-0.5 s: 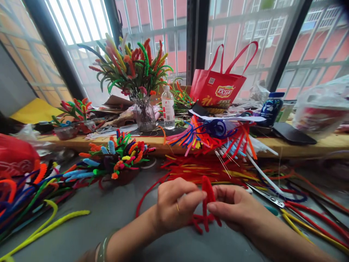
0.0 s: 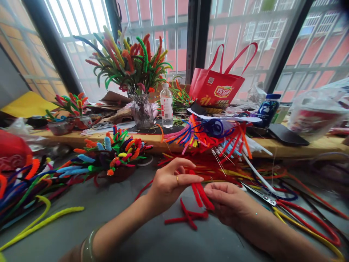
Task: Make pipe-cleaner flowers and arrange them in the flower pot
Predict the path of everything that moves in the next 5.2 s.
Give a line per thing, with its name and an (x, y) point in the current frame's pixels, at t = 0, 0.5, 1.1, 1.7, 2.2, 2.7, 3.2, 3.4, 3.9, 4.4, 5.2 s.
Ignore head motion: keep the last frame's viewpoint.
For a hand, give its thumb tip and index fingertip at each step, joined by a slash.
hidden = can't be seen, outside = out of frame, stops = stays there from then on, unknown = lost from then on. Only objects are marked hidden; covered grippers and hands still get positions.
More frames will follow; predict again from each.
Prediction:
folded red pipe cleaner piece: (200, 193) (208, 190) (200, 183) (199, 178) (200, 174) (194, 177) (192, 173) (185, 171) (190, 172) (191, 174) (195, 172)
thin metal wire: hidden (211, 182) (213, 179) hidden hidden (219, 184) (197, 188) (189, 189) (200, 187) (200, 190) (218, 223)
left hand: (194, 181)/(204, 182) (192, 182)/(201, 181) (190, 185)/(198, 185) (193, 179)/(198, 177) (199, 178)/(196, 167) (203, 184)/(201, 185) (200, 179)/(200, 183) (194, 174)/(195, 179) (197, 177)/(198, 182) (202, 183)/(200, 185) (203, 182)/(201, 185)
right hand: (202, 188)/(212, 203) (206, 187)/(211, 203) (208, 183)/(209, 197) (204, 185)/(209, 199) (206, 187)/(204, 193) (202, 185)/(204, 199) (203, 183)/(205, 197) (212, 178)/(205, 193) (200, 187)/(203, 204) (198, 186)/(201, 204) (198, 186)/(201, 206)

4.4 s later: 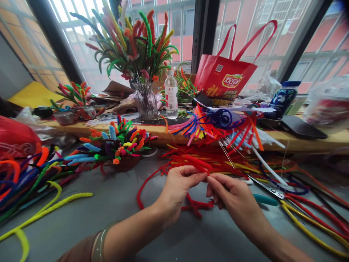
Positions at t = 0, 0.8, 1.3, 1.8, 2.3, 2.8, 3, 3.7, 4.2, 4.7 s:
folded red pipe cleaner piece: (198, 164) (203, 162) (201, 161) (204, 160) (203, 160) (210, 161) (212, 164) (215, 167) (216, 170) (219, 171)
thin metal wire: (208, 180) (228, 213) (216, 195) (214, 192) (214, 209) (204, 196) (201, 204) (202, 195) hidden hidden
left hand: (210, 174)/(208, 175) (212, 172)/(210, 175) (205, 171)/(208, 174) (211, 178)/(211, 176) (210, 178)/(207, 177) (210, 173)/(209, 172) (212, 177)/(211, 176) (212, 179)/(212, 180) (216, 184)/(215, 186) (215, 183)/(214, 185)
right hand: (206, 176)/(208, 194) (206, 176)/(209, 196) (207, 176)/(203, 182) (209, 176)/(208, 184) (205, 179)/(203, 187) (216, 168)/(211, 168) (213, 171)/(212, 174) (212, 172)/(217, 176) (210, 174)/(211, 179) (210, 173)/(212, 178)

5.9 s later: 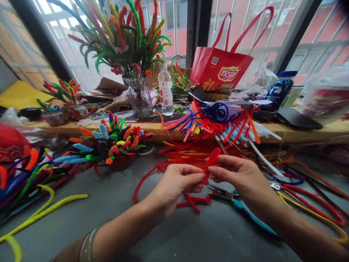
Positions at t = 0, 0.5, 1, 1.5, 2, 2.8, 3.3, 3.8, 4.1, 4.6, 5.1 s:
folded red pipe cleaner piece: (212, 162) (214, 164) (216, 163) (215, 160) (216, 158) (216, 158) (219, 155) (216, 155) (217, 157) (217, 159) (223, 162)
left hand: (210, 175)/(207, 175) (212, 178)/(210, 181) (213, 179)/(211, 181) (212, 177)/(210, 180) (208, 173)/(208, 176) (208, 174)/(205, 173) (208, 172)/(212, 185) (206, 169)/(208, 180) (209, 168)/(208, 174) (209, 172)/(204, 186) (209, 177)/(206, 187)
right hand: (208, 169)/(208, 170) (205, 170)/(208, 175) (205, 168)/(208, 174) (207, 173)/(206, 176) (208, 169)/(204, 166) (207, 168)/(205, 171) (211, 164)/(207, 164) (209, 167)/(205, 167) (208, 171)/(202, 174) (208, 172)/(202, 168) (210, 173)/(207, 171)

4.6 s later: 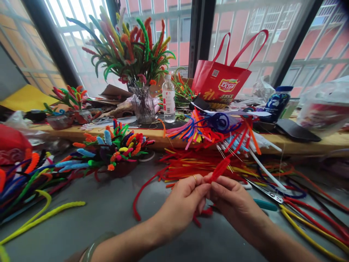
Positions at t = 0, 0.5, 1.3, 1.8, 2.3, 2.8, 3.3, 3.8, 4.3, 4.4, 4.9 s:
folded red pipe cleaner piece: (220, 169) (225, 173) (222, 168) (195, 152) (198, 153) (210, 164) (211, 166) (233, 209) (212, 171) (210, 169) (234, 192)
short red pipe cleaner piece: (196, 221) (196, 221) (196, 221) (203, 188) (210, 161) (209, 170) (211, 169) (234, 211) (213, 173) (212, 171) (235, 193)
short red pipe cleaner piece: (186, 216) (186, 216) (186, 216) (174, 219) outside stops
left hand: (211, 183)/(206, 197) (211, 187)/(208, 198) (211, 183)/(213, 196) (193, 162)/(193, 171) (194, 165)/(194, 173) (200, 174)/(199, 190) (199, 175)/(198, 190) (207, 201)/(204, 215) (199, 177)/(200, 190) (199, 175)/(199, 186) (209, 193)/(212, 206)
right hand: (210, 182)/(205, 178) (213, 183)/(210, 182) (208, 178)/(208, 182) (183, 221)/(179, 219) (211, 170)/(208, 166) (202, 176)/(203, 184) (201, 178)/(202, 185) (211, 193)/(211, 202) (213, 188)/(207, 196) (209, 186)/(206, 193) (211, 193)/(214, 202)

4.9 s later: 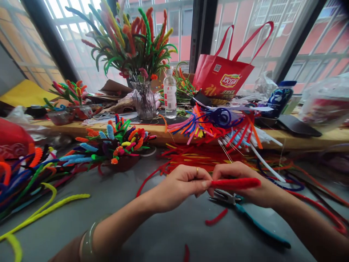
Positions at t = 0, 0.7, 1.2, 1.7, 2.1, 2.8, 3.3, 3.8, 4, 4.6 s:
folded red pipe cleaner piece: (236, 183) (216, 171) (206, 164) (233, 181) (219, 190) (235, 182) (231, 176) (228, 171) (233, 193) (207, 159)
short red pipe cleaner piece: (237, 185) hidden hidden (234, 183) (234, 184) (236, 185) (232, 178) (229, 173) (234, 196) (208, 161)
left hand: (212, 184)/(214, 197) (199, 177)/(204, 186) (196, 166)/(201, 170) (207, 175)/(207, 188) (206, 186)/(208, 197) (210, 178)/(208, 192) (203, 181)/(202, 195) (208, 175)/(207, 187) (211, 191)/(210, 204) (199, 169)/(199, 178)
right hand: (213, 185)/(216, 194) (213, 177)/(209, 184) (206, 171)/(204, 177) (210, 176)/(207, 185) (217, 178)/(217, 186) (211, 178)/(209, 188) (219, 183)/(218, 191) (209, 177)/(209, 188) (212, 183)/(212, 191) (208, 176)/(205, 183)

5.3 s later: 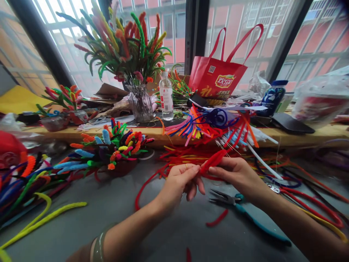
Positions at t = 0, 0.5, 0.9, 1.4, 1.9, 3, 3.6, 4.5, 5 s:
folded red pipe cleaner piece: (213, 161) (215, 158) (210, 160) (213, 159) (214, 164) (215, 172) (208, 173) (181, 146) (179, 138)
short red pipe cleaner piece: (214, 163) (217, 159) (212, 162) (235, 191) (232, 197) (237, 208) (231, 197) (204, 147) (199, 143)
left hand: (202, 167)/(203, 177) (206, 170)/(207, 171) (202, 172)/(203, 174) (208, 175)/(208, 177) (207, 173)/(206, 182) (213, 182)/(207, 189) (214, 179)/(207, 185) (195, 160)/(188, 158) (185, 152)/(183, 154)
right hand: (207, 169)/(200, 168) (209, 169)/(202, 166) (203, 170)/(201, 173) (207, 171)/(208, 175) (206, 172)/(206, 173) (220, 154)/(219, 155) (214, 164)/(208, 166) (207, 172)/(208, 177) (188, 213)/(188, 223)

